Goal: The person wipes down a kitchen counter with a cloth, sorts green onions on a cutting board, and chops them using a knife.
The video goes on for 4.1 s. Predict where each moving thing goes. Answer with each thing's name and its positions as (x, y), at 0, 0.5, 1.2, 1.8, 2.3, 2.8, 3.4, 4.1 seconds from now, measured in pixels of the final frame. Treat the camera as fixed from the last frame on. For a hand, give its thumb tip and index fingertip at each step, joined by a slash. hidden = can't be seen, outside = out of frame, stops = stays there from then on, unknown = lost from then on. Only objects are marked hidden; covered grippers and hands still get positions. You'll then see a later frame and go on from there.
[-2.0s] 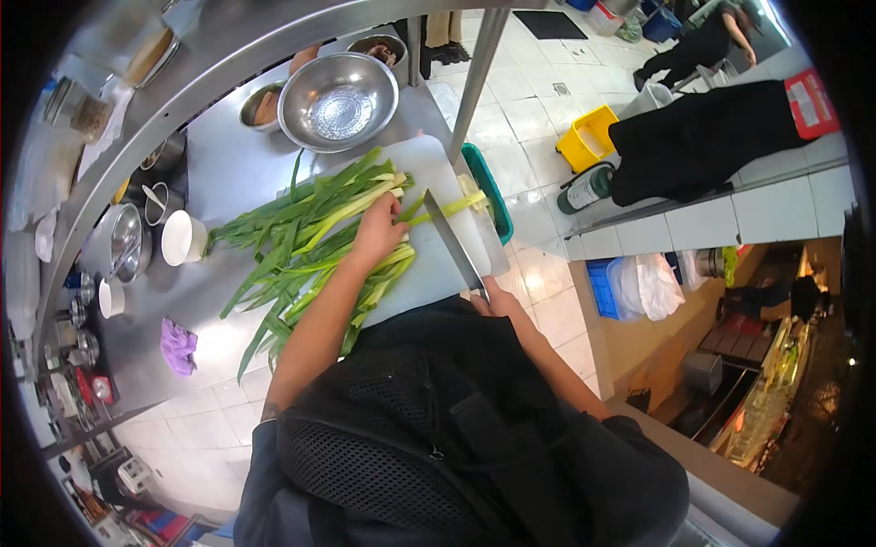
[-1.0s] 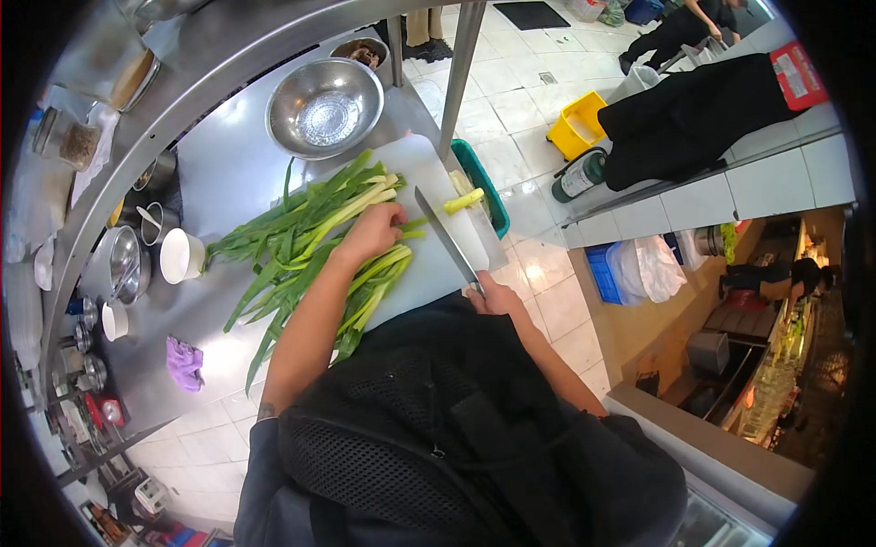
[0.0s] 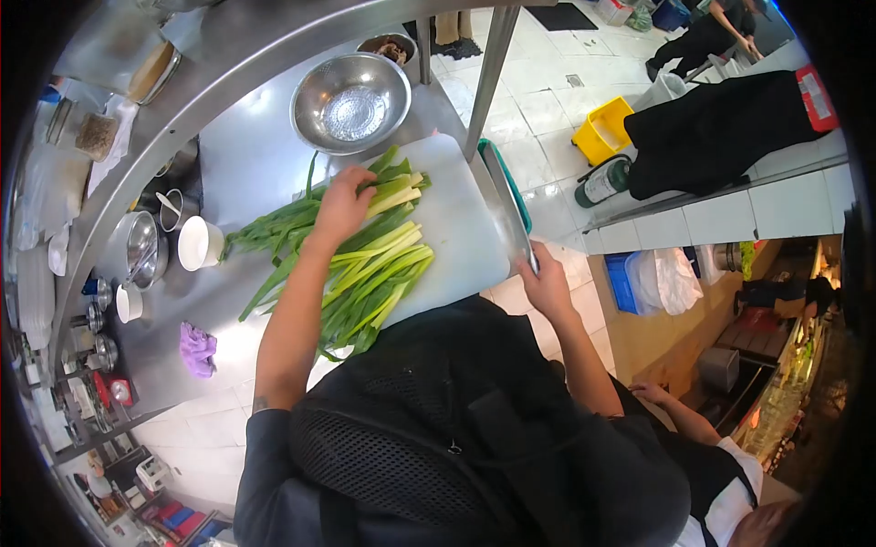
cleaver knife: (506, 205) (477, 214) (475, 216) (472, 216) (479, 210) (526, 215) (499, 247) (482, 232)
left hand: (370, 187)/(370, 175) (375, 261)/(365, 247) (370, 251)/(361, 244) (357, 236)/(356, 215) (385, 234)/(385, 224) (439, 206)/(431, 190) (331, 247)/(338, 233) (359, 260)/(359, 248)
right hand: (518, 258)/(526, 242) (492, 265)/(498, 245) (490, 268)/(495, 246) (485, 266)/(493, 240) (487, 261)/(493, 236) (519, 275)/(529, 253) (531, 294)/(527, 271) (501, 284)/(504, 255)

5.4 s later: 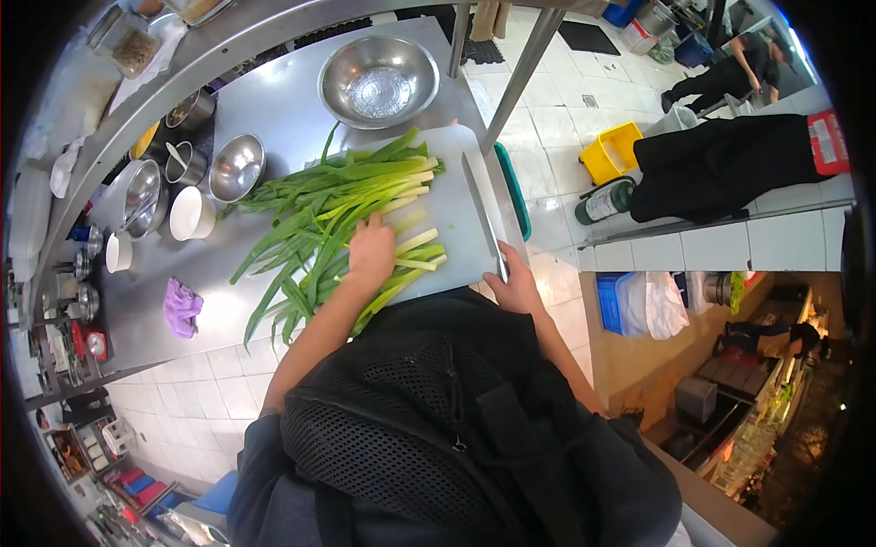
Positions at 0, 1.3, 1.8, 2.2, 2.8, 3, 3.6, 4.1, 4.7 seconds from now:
left hand: (381, 238)/(383, 232) (422, 213)/(430, 210) (404, 236)/(411, 225) (380, 204)/(380, 195) (378, 234)/(388, 238) (384, 232)/(396, 237) (375, 238)/(376, 223) (376, 240)/(382, 228) (383, 226)/(385, 204)
right hand: (486, 272)/(498, 238) (504, 268)/(508, 252) (494, 267)/(503, 237) stops

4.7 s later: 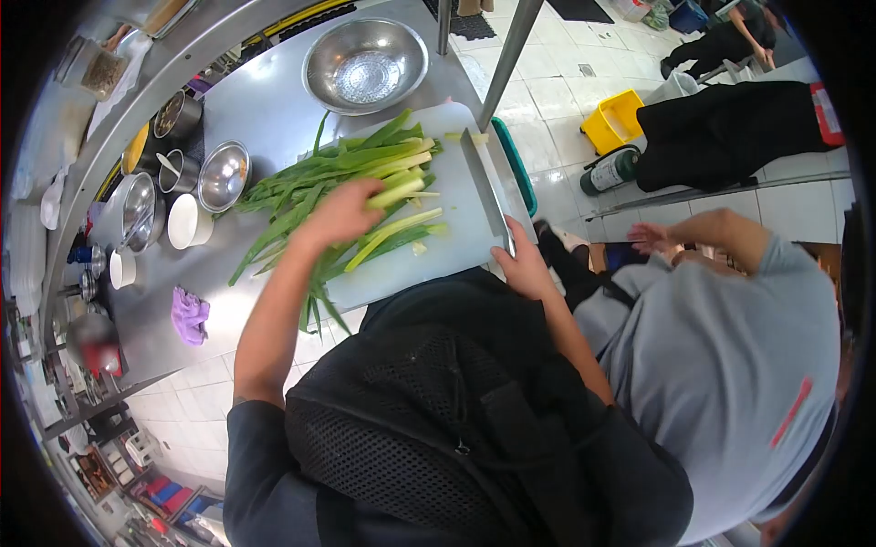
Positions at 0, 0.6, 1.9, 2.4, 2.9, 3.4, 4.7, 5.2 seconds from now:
cleaver knife: (487, 190) (485, 193) (428, 257) (522, 203) (488, 173) (527, 184) (463, 174) (463, 174)
bunch of green onions: (342, 198) (338, 204) (325, 191) (333, 191) (335, 188) (329, 218) (334, 225) (334, 225)
medium steel bowl: (223, 179) (223, 179) (223, 179) (223, 179) (223, 179) (223, 179) (229, 177) (413, 136)
small steel bowl: (224, 175) (224, 175) (224, 175) (224, 175) (224, 175) (224, 175) (232, 175) (404, 145)
left hand: (382, 214)/(382, 191) (381, 237)/(384, 205) (367, 196)/(373, 171) (377, 212)/(380, 181) (397, 208)/(400, 125) (402, 202)/(394, 151) (232, 188)/(233, 193) (371, 166)/(362, 157)
right hand: (496, 245)/(506, 212) (491, 250)/(504, 217) (455, 311)/(453, 292) (518, 260)/(529, 234) (489, 224)/(501, 196) (528, 238)/(541, 208) (560, 162)/(563, 158) (523, 181)/(520, 172)

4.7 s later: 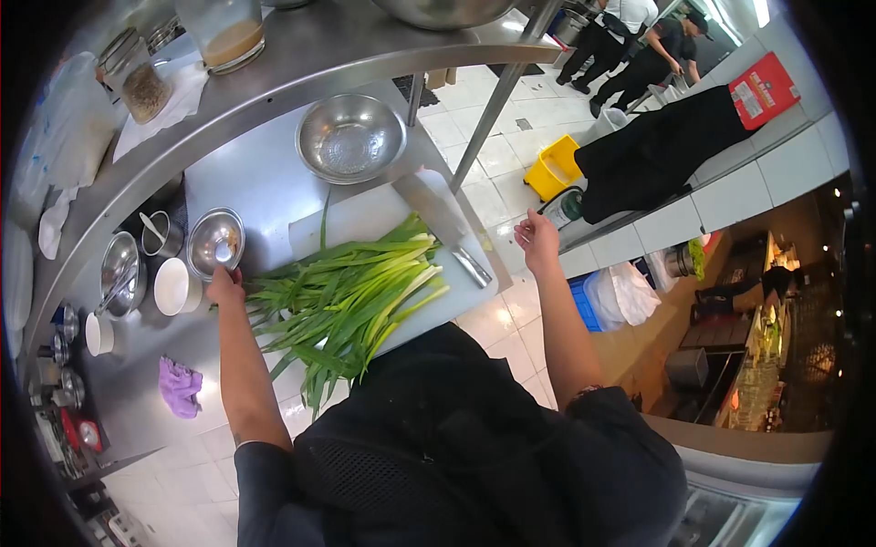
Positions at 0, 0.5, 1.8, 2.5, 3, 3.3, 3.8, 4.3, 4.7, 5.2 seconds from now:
medium steel bowl: (215, 245) (399, 202) (487, 191) (342, 402) (291, 530) (271, 523) (289, 534) (217, 530) (171, 521) (117, 450)
small steel bowl: (216, 243) (394, 210) (488, 194) (357, 409) (240, 461) (235, 471) (163, 436) (126, 405) (91, 381) (62, 336)
left hand: (220, 256)/(220, 261) (372, 228)/(362, 221) (411, 311)/(386, 300) (313, 450)/(304, 425) outside outside/(279, 545) (296, 542)/(295, 536) (288, 546)/(289, 544) (176, 535)/(174, 533) (113, 473)/(112, 465)
right hand: (525, 211)/(525, 207) (494, 233)/(490, 225) (512, 205)/(515, 176) (382, 402)/(332, 364) (246, 478)/(244, 477) (238, 480)/(236, 477) (169, 450)/(171, 446) (129, 418)/(131, 417) (93, 397)/(96, 392) (53, 344)/(59, 340)

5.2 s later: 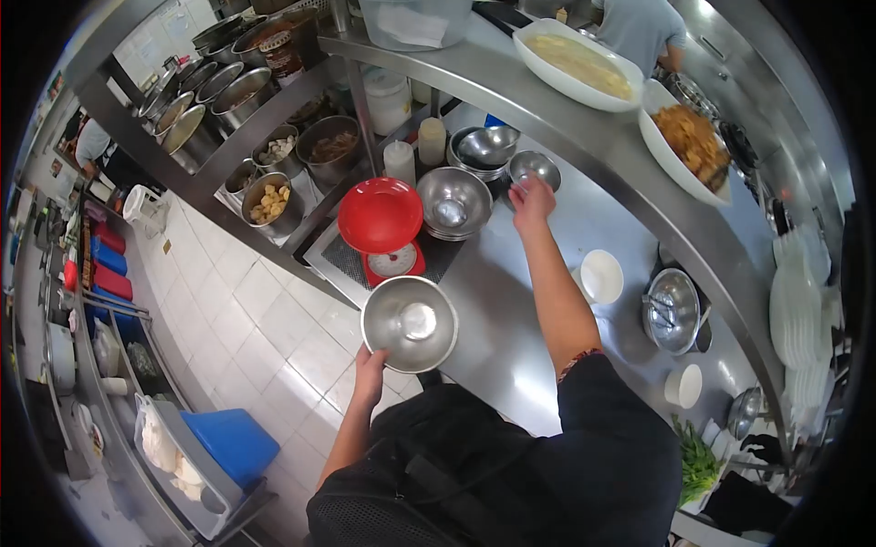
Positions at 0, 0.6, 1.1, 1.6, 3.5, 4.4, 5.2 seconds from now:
medium steel bowl: (409, 324) (465, 208) (457, 202) stops
small steel bowl: (532, 174) (535, 218) (525, 363) (451, 468) hidden hidden hidden
left hand: (384, 348)/(384, 332) (454, 238)/(450, 224) (440, 378)/(446, 369) (426, 458)/(423, 454) (512, 410)/(502, 402) (605, 312)/(593, 288) (637, 425)/(635, 418)
right hand: (535, 166)/(535, 175) (539, 242)/(542, 242) (532, 389)/(535, 396) (477, 484)/(480, 485) outside (623, 513)/(621, 512) (607, 524)/(607, 521)

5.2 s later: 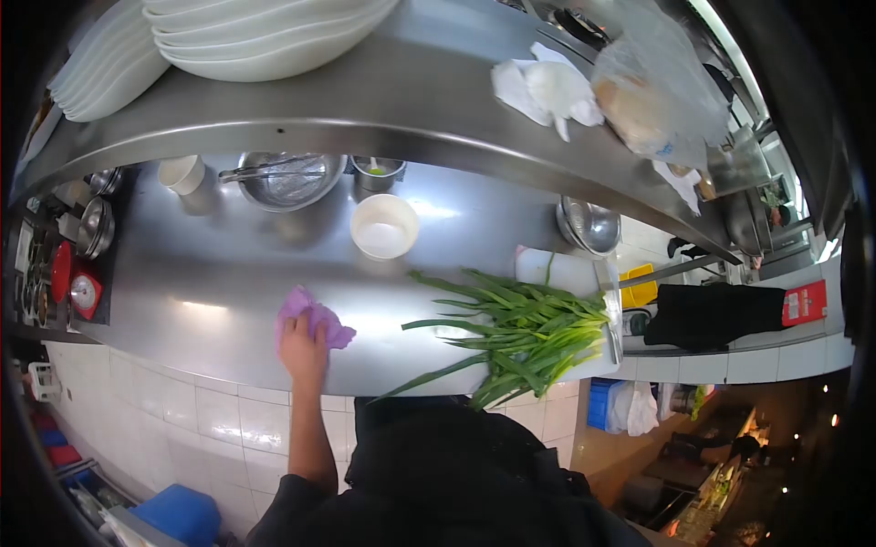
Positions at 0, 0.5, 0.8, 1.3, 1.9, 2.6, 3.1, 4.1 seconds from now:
cleaver knife: (610, 308) (610, 308) (610, 308) (610, 308) (610, 308) (617, 303) (625, 325) (622, 324)
bunch of green onions: (527, 328) (527, 328) (527, 328) (527, 328) (527, 328) (526, 325) (507, 323) (510, 329)
purple cloth: (313, 321) (340, 329) (331, 338) (331, 338) (331, 335) (467, 347) stops
white paper cup: (385, 227) (385, 227) (387, 225) (357, 249) (375, 221) stops
left hand: (317, 319)/(308, 312) (336, 309)/(328, 292) (402, 247)/(396, 233) (351, 270)/(356, 274) (334, 311)/(332, 306) (588, 357)/(615, 309) (581, 340)/(590, 300) (599, 314)/(596, 304)
right hand: (499, 431)/(498, 427) (528, 407)/(526, 406) (544, 408)/(541, 407) (540, 403)/(538, 401) (579, 400)/(577, 400) (621, 338)/(628, 315) (629, 356)/(630, 341) (629, 362)/(629, 353)

